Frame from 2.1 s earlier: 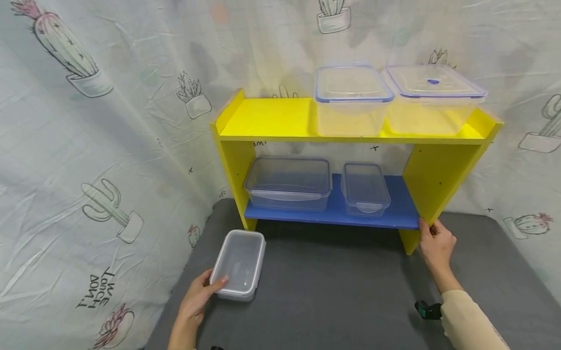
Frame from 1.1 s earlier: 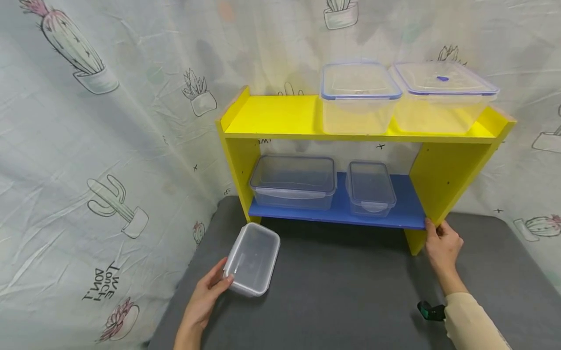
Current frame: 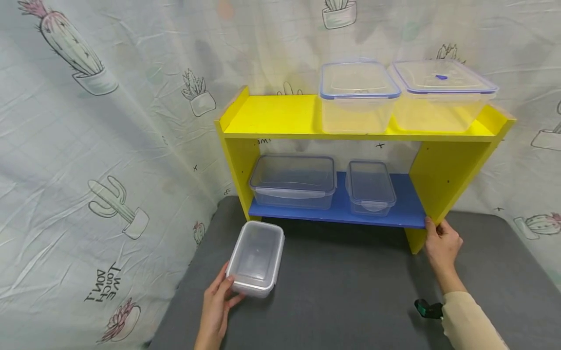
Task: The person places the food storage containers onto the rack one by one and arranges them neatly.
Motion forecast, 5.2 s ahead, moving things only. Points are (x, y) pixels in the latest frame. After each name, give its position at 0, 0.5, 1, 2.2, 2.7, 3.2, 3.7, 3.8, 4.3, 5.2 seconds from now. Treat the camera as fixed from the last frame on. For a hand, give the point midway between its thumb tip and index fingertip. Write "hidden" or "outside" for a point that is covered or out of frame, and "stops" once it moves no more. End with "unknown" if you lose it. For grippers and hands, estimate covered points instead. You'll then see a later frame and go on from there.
clear food container with white-rimmed lid: (256, 260) (247, 246) (243, 238) (244, 201) (252, 185) (251, 171) (257, 166) (255, 164) (253, 150) (257, 133)
left hand: (226, 270) (217, 265) (212, 262) (213, 227) (220, 215) (220, 203) (223, 196) (221, 194) (221, 185) (223, 165)

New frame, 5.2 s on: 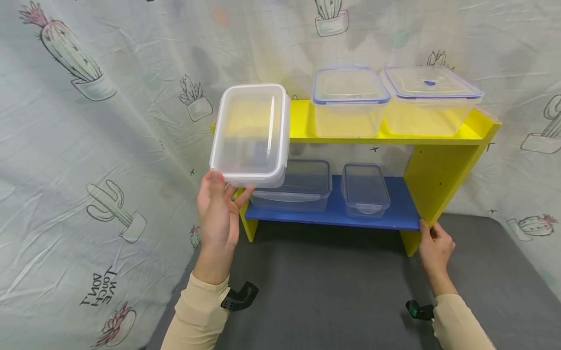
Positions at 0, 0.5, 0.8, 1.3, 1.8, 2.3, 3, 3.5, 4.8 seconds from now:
clear food container with white-rimmed lid: (252, 137) (253, 126) (252, 121) (255, 117) (259, 116) (260, 114) (265, 112) (269, 109) hidden
left hand: (219, 168) (216, 151) (217, 143) (212, 133) (211, 121) (221, 129) (239, 135) (244, 129) unknown

